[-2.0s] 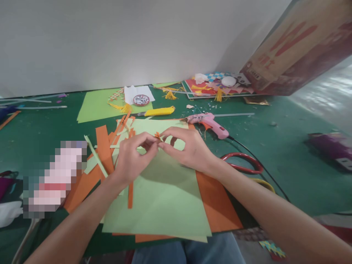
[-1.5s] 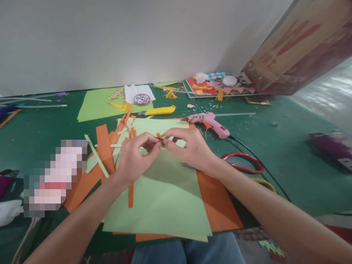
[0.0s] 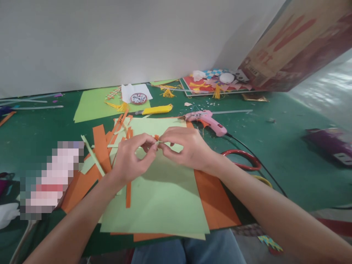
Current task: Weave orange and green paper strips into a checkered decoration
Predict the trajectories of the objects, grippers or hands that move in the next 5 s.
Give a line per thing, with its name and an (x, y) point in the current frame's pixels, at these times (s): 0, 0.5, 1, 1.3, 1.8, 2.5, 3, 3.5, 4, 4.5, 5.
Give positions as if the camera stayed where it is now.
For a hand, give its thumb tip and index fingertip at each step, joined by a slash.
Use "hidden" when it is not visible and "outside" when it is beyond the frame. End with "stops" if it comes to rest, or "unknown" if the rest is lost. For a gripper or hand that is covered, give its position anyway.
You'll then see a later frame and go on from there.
orange and green woven paper decoration: (158, 142) (158, 142) (159, 143) (159, 143) (159, 143) (156, 138) (149, 135) (148, 157) (145, 158) (146, 157) (143, 159)
left hand: (155, 146)/(156, 151) (155, 147)/(156, 153) (155, 147)/(157, 154) (156, 147)/(156, 154) (156, 146)/(157, 152) (156, 145)/(159, 148) (153, 137)/(146, 129) (160, 145)/(149, 154) (158, 145)/(148, 153) (159, 143)/(151, 151) (157, 140)/(152, 148)
right hand: (162, 144)/(162, 152) (165, 145)/(164, 154) (164, 146)/(163, 154) (164, 146)/(163, 155) (165, 145)/(163, 151) (158, 143)/(160, 142) (162, 131)/(164, 139) (157, 141)/(165, 150) (159, 139)/(166, 148) (160, 132)/(164, 147) (205, 90)/(199, 104)

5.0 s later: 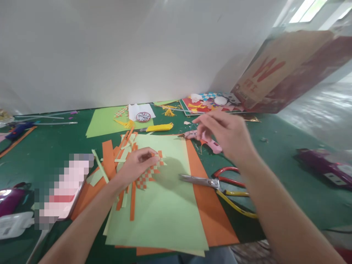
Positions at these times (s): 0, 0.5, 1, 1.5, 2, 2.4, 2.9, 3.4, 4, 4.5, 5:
orange and green woven paper decoration: (150, 173) (159, 170) stops
pink hot glue gun: (202, 139) (203, 135) (203, 135) (198, 140) (188, 145) (188, 145) (188, 145) (189, 145) (192, 143) (193, 148) (192, 148)
left hand: (161, 157)/(157, 163) (166, 167)/(164, 161) (167, 167)/(165, 165) (163, 166)/(164, 168) (163, 166)/(165, 170) (162, 166)/(164, 171) (162, 166)/(164, 171) (167, 169)/(164, 165) (164, 166)/(164, 167) stops
right hand: (200, 119)/(196, 129) (203, 142)/(215, 147) (205, 141)/(212, 142) (204, 150)/(212, 146) (194, 154)/(202, 151) (195, 154)/(199, 151) (195, 154)/(198, 148) (195, 155)/(200, 151) (198, 155)/(206, 151) (199, 159)/(207, 157) (200, 158)/(207, 158)

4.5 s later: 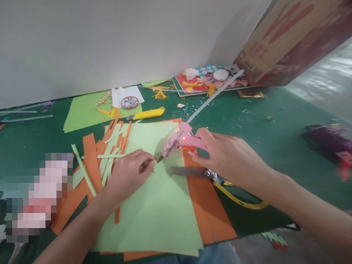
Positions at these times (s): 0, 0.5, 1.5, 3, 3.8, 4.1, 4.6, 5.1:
pink hot glue gun: (184, 138) (183, 138) (206, 125) stops
yellow tassel: hidden hidden hidden (157, 94) (153, 79) (151, 76) (162, 115) (174, 155)
right hand: (191, 151)/(201, 148) (192, 150)/(200, 149) (204, 132)/(216, 133) (156, 88)/(160, 86) (159, 53)/(151, 63) (162, 52)/(159, 54) (163, 141)/(165, 146) (173, 156)/(173, 160)

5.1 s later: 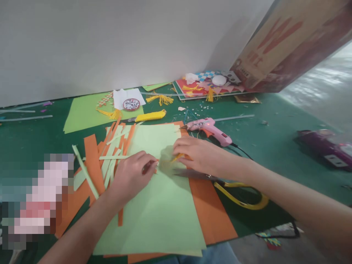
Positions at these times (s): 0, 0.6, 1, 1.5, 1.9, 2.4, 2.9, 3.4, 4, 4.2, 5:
yellow tassel: (177, 157) (175, 160) (174, 155) (170, 157) (166, 160) (167, 160) (166, 160) (166, 159) (184, 149) (168, 160) (169, 160)
right hand: (176, 158)/(176, 162) (177, 157)/(180, 162) (175, 153)/(175, 158) (172, 155)/(174, 159) (172, 156)/(175, 162) (173, 158)/(175, 163) (174, 158)/(175, 163) (175, 158)/(175, 161) (172, 166)/(170, 170) (177, 160)/(167, 161) (182, 159)/(173, 159)

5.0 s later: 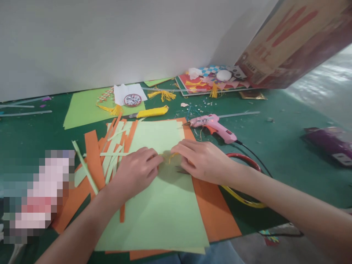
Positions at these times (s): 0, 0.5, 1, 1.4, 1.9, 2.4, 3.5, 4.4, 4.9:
orange and green woven paper decoration: hidden hidden (157, 161) (155, 161) hidden hidden (137, 189) (168, 142) (160, 71)
yellow tassel: (172, 156) (172, 156) (173, 156) (173, 156) (173, 156) (174, 156) hidden (188, 169) (153, 178)
left hand: (153, 161)/(157, 165) (154, 161)/(159, 163) (152, 160)/(156, 160) (152, 160)/(155, 161) (153, 159)/(158, 162) (155, 160)/(159, 162) (95, 129)/(96, 127) (152, 159)/(152, 154) (138, 143)/(151, 138)
right hand: (185, 155)/(175, 156) (185, 156)/(175, 155) (185, 156)/(174, 155) (186, 156)/(176, 155) (185, 156)/(175, 156) (187, 154)/(177, 154) (147, 179)/(153, 183) (171, 153)/(168, 146) (164, 85)/(164, 74)

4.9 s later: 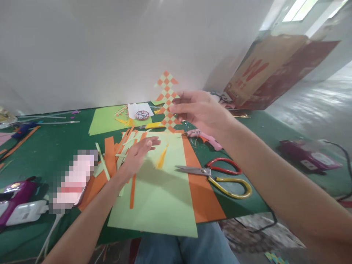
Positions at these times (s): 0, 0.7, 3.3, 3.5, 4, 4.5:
orange and green woven paper decoration: (167, 102) (154, 101) (147, 130) (160, 104) (149, 157) (152, 164)
yellow tassel: (162, 159) (151, 147) (141, 161) (143, 154) (162, 210) (164, 204)
left hand: (152, 141)/(159, 140) (160, 150)/(163, 150) (148, 143)/(146, 146) (121, 127)/(138, 133) (122, 127)/(134, 132) (155, 154)/(156, 156)
right hand: (169, 108)/(169, 103) (154, 110)/(158, 103) (146, 139)/(153, 143) (156, 118)/(165, 126) (157, 152)/(158, 151) (186, 169)/(181, 170)

